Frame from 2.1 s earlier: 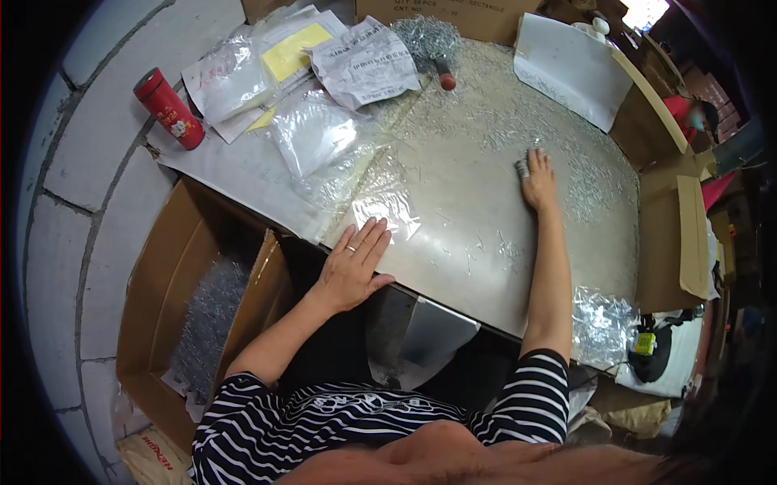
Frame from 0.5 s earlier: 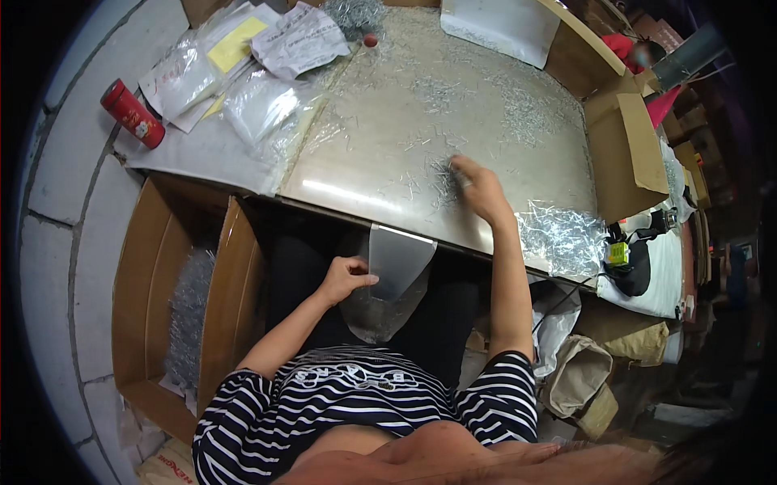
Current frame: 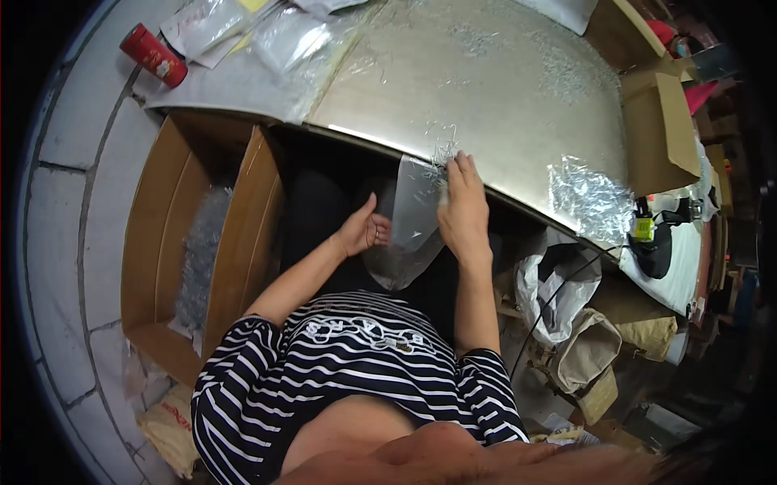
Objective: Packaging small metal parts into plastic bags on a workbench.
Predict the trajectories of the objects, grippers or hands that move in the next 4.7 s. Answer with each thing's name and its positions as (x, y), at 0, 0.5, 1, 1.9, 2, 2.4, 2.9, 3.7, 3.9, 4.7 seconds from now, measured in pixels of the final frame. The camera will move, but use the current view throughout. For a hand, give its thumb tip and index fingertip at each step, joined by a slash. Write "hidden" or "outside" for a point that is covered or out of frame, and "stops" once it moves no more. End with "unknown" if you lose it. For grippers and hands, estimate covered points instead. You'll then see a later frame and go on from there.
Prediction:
small clear plastic bag: (396, 250) (403, 259) (396, 268) (455, 210) (519, 187) (573, 189) stops
small clear plastic bag: hidden hidden hidden hidden hidden hidden (326, 63) (357, 99) (355, 102) (336, 80)
bunch of small metal pins: (437, 173) (408, 239) (396, 268) (452, 211) (518, 188) (573, 189) hidden hidden hidden hidden
bunch of small metal pins: hidden hidden hidden hidden hidden (471, 34) (453, 38) (468, 93) (462, 108) (458, 123)
left hand: (370, 195)/(394, 225) (397, 254)/(409, 238) (398, 248)/(405, 253) (383, 216)/(395, 219) (379, 215)/(391, 218) (370, 186)/(377, 184) (357, 99)/(336, 74) (375, 145)/(369, 114) (365, 146)/(364, 122) (349, 92)/(346, 94)
right hand: (447, 189)/(453, 161) (439, 245)/(431, 218) (416, 236)/(411, 223) (477, 206)/(475, 202) (529, 195)/(530, 183) (574, 182)/(585, 173) (445, 45)/(456, 28) (467, 99)/(475, 77) (471, 114)/(475, 89) (478, 139)/(470, 111)

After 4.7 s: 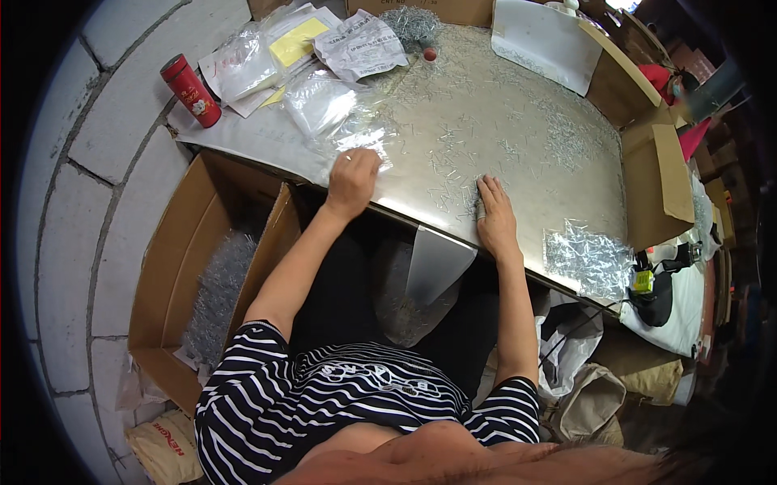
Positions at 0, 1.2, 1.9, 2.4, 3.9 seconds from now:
small clear plastic bag: (364, 148) (403, 322) (409, 307) (411, 316) (402, 329)
bunch of small metal pins: (471, 194) (479, 200) (445, 205) (417, 300) (398, 331)
left hand: (375, 161)/(372, 162) (405, 301)/(405, 300) (411, 265)/(420, 281) (401, 269)/(428, 288) (398, 308)/(403, 313)
right hand: (489, 209)/(482, 181) (415, 315)/(412, 312) (431, 205)/(433, 181) (465, 294)/(461, 280) (411, 311)/(411, 293)

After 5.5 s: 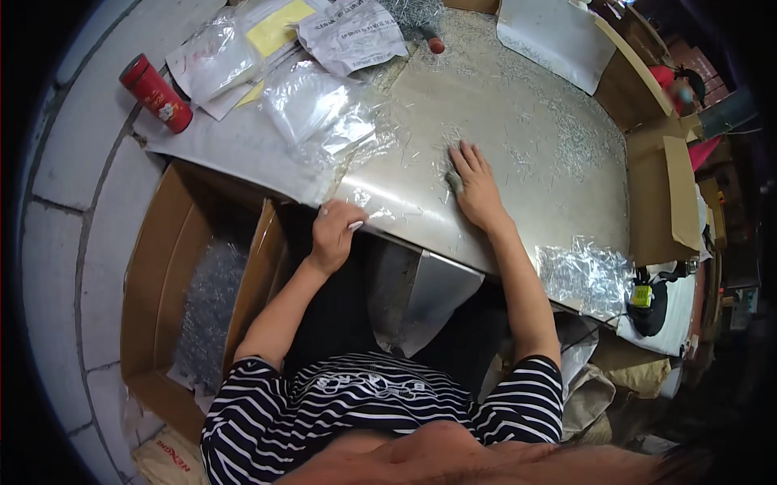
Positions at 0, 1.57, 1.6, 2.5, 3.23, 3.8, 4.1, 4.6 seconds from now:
small clear plastic bag: (364, 200) (408, 330) (409, 332) (416, 354) (562, 266) (559, 282) stops
small clear plastic bag: hidden hidden hidden hidden hidden (381, 170) (404, 199) (416, 316)
bunch of small metal pins: (456, 167) (413, 310) (413, 313) (407, 347) (554, 259) hidden hidden hidden
bunch of small metal pins: hidden hidden hidden hidden hidden (506, 155) (482, 193) (475, 220)
left hand: (355, 216)/(362, 212) (383, 274)/(410, 303) (385, 276)/(414, 303) (415, 320)/(423, 318) (450, 219)/(442, 179) (397, 226)/(395, 194) (393, 236)/(389, 199) (419, 298)/(413, 296)
right hand: (450, 175)/(449, 147) (470, 325)/(464, 307) (469, 327)/(463, 309) (426, 329)/(425, 315) (551, 259)/(556, 230) (500, 152)/(519, 140) (478, 199)/(499, 176) (419, 304)/(429, 279)

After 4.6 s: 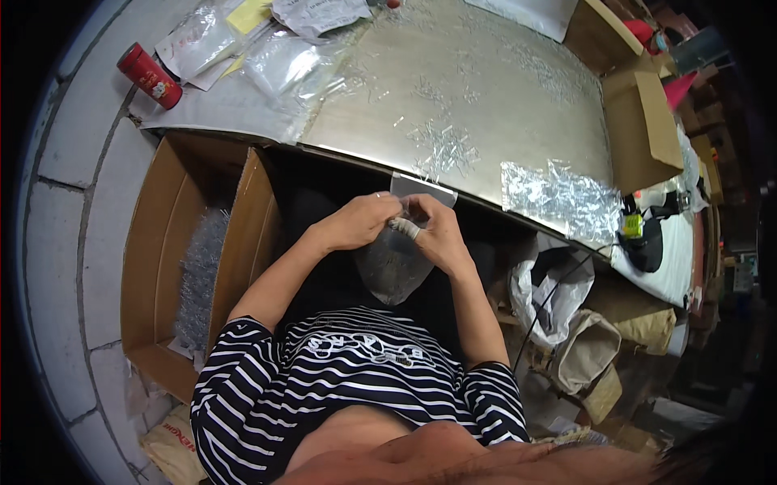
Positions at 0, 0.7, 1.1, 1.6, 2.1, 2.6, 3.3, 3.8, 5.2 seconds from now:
small clear plastic bag: (395, 239) (392, 266) (393, 278) (394, 255) (395, 265) (393, 277) (391, 276) (388, 276) (534, 186)
bunch of small metal pins: (444, 148) (444, 148) (444, 148) (436, 156) (398, 246) (393, 262) (389, 277) (388, 280) hidden
left hand: (395, 219)/(390, 218) (387, 241)/(386, 237) (380, 267)/(377, 262) (395, 231)/(398, 227) (383, 228)/(405, 242) (394, 276)/(401, 258) (395, 267)/(404, 254) (398, 263)/(406, 253) (342, 119)/(326, 91)
right hand: (395, 225)/(405, 202) (400, 251)/(403, 239) (408, 273)/(408, 269) (430, 173)/(433, 149) (446, 247)/(438, 230) (411, 260)/(404, 236) (405, 255)/(409, 228) (402, 240)/(400, 236) (406, 105)/(409, 80)

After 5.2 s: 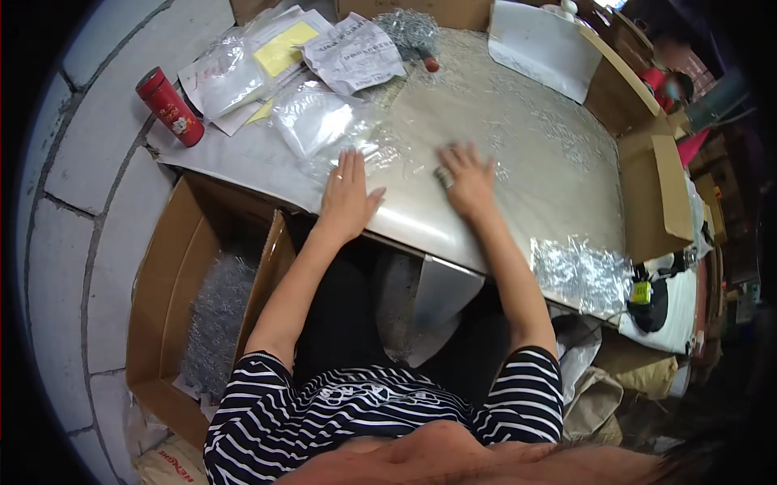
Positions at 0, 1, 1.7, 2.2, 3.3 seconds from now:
small clear plastic bag: (361, 158) (422, 277) (413, 330) (410, 333) (412, 352)
small clear plastic bag: (376, 148) (397, 189) stops
bunch of small metal pins: (458, 164) (484, 211) (484, 211) (460, 256) (414, 358)
left hand: (378, 191)/(363, 158) (429, 253)/(427, 250) (409, 319)/(406, 307) (402, 289)/(420, 306) (413, 337)/(419, 341)
right hand: (439, 176)/(444, 149) (445, 258)/(458, 237) (486, 294)/(484, 290) (461, 267)/(458, 238) (428, 330)/(425, 319)

